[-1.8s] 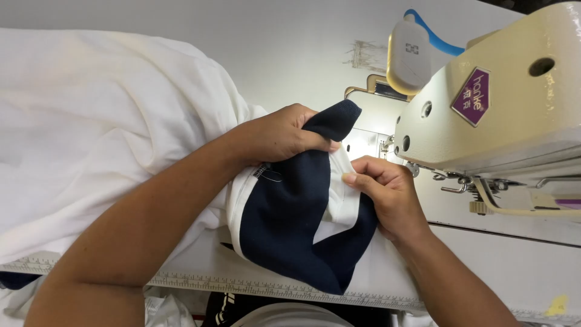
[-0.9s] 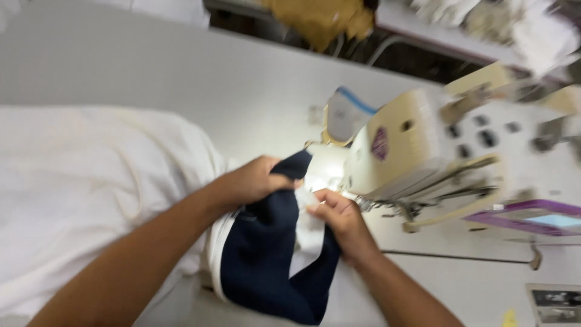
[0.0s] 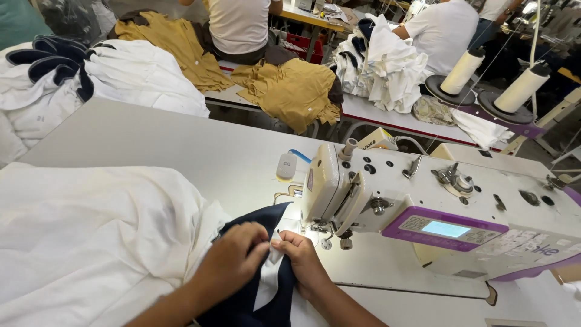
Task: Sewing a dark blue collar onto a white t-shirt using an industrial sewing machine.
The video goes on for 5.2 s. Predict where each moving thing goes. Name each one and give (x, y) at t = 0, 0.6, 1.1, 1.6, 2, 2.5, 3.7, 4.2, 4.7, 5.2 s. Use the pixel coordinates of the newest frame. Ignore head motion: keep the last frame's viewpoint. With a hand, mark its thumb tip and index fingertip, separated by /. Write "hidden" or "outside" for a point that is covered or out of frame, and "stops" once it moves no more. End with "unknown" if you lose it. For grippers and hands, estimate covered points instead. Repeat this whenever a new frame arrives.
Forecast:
white t-shirt with dark blue collar: (132, 236) (150, 215) (140, 223) (146, 221) (224, 220) (159, 262) (110, 229) (103, 229) (116, 223) (119, 223)
left hand: (267, 246)/(265, 243) (265, 231)/(268, 229) (258, 228)/(266, 224) (261, 227)/(266, 223) (250, 266)/(258, 249) (226, 281)/(229, 275) (247, 204)/(256, 201) (259, 220)/(263, 215) (265, 226)/(253, 226) (258, 228)/(251, 231)
right hand: (271, 242)/(276, 251) (276, 239)/(277, 239) (282, 241)/(278, 237) (282, 243)/(278, 239) (270, 259)/(273, 260) outside (260, 231)/(258, 217) (264, 220)/(264, 226) (264, 232)/(267, 230) (260, 234)/(263, 238)

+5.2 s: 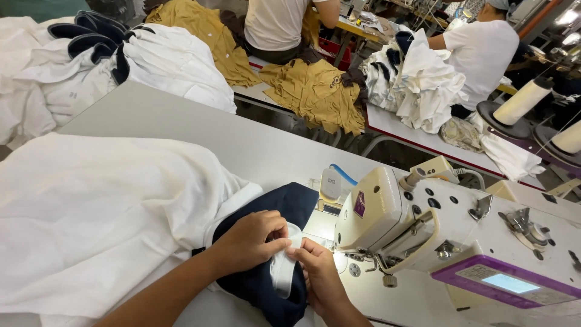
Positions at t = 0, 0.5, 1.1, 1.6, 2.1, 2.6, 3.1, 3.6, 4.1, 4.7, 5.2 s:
left hand: (287, 242)/(278, 245) (285, 255)/(277, 248) (282, 250)/(277, 248) stops

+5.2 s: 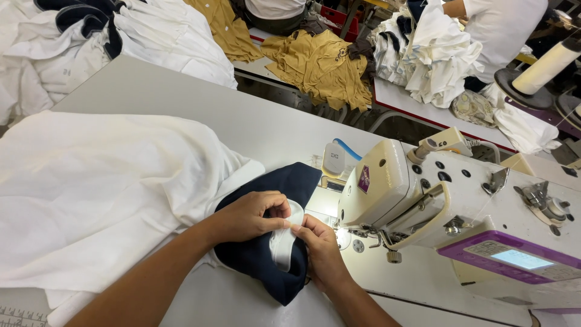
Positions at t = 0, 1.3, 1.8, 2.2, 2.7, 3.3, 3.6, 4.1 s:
white t-shirt with dark blue collar: (145, 195) (144, 195) (145, 195) (145, 195) (146, 196) (146, 195) (147, 195) (158, 189)
right hand: (292, 225)/(289, 230) (293, 225)/(288, 230) (292, 225)/(289, 230) (293, 225)/(291, 231) (292, 225)/(290, 231) (292, 225)/(289, 229) (293, 226)/(288, 228) (304, 233)/(311, 223)

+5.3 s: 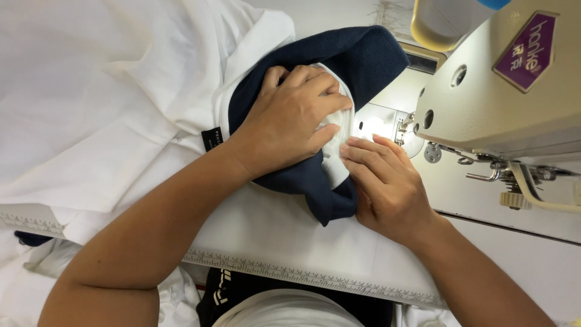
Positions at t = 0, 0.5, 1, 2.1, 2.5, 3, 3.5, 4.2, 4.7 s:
white t-shirt with dark blue collar: (163, 95) (166, 95) (158, 95) (178, 150) hidden hidden hidden (119, 172) (122, 180)
left hand: (333, 125)/(345, 110) (330, 125)/(346, 111) (339, 109)/(342, 103) (300, 226)/(295, 201) unknown
right hand: (359, 172)/(342, 162) (358, 172)/(340, 162) (361, 173)/(344, 170) outside/(389, 310) (359, 290)/(366, 263) (420, 274)/(379, 224) (363, 316)/(377, 276) (330, 297)/(322, 268) (342, 227)/(343, 212)

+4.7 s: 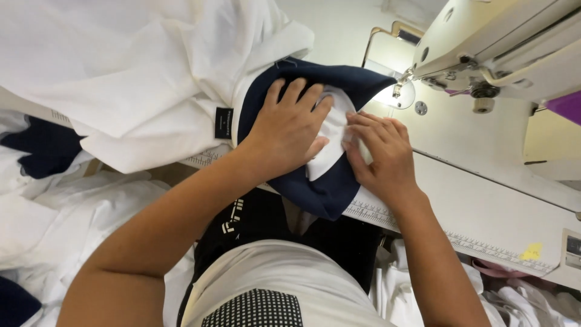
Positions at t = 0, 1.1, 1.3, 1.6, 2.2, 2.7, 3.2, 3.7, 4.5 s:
white t-shirt with dark blue collar: (168, 77) (213, 70) (214, 70) (215, 70) (214, 67) (209, 59) (221, 43) (219, 44) (194, 36)
left hand: (323, 141)/(332, 102) (350, 116)/(361, 99) (353, 114)/(358, 100) (348, 107)/(357, 99) (350, 111)/(358, 97) (353, 94)/(360, 78) (349, 76)/(366, 64) (349, 78)/(365, 57) (355, 83)/(364, 65)
right hand: (343, 144)/(345, 132) (363, 154)/(354, 150) (363, 154)/(354, 151) (363, 153)/(354, 151) (363, 152)/(354, 148) (369, 141)/(359, 131) (369, 115)/(362, 111) (369, 116)/(362, 110) (367, 125)/(363, 113)

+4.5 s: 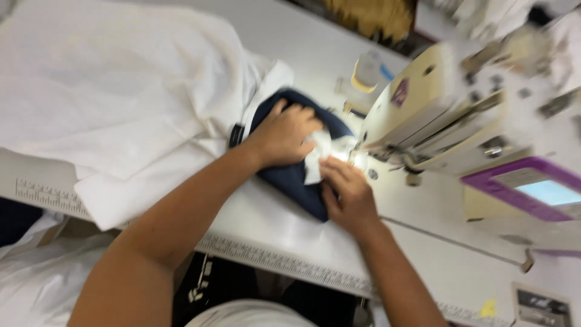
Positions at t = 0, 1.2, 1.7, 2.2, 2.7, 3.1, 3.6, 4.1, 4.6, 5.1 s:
white t-shirt with dark blue collar: (168, 109) (149, 118) stops
left hand: (312, 146)/(319, 130) (318, 184)/(315, 168) stops
right hand: (322, 183)/(318, 172) (335, 189)/(335, 191) (327, 189)/(322, 179) (326, 189)/(322, 178) (328, 188)/(325, 167) (324, 189)/(316, 170) stops

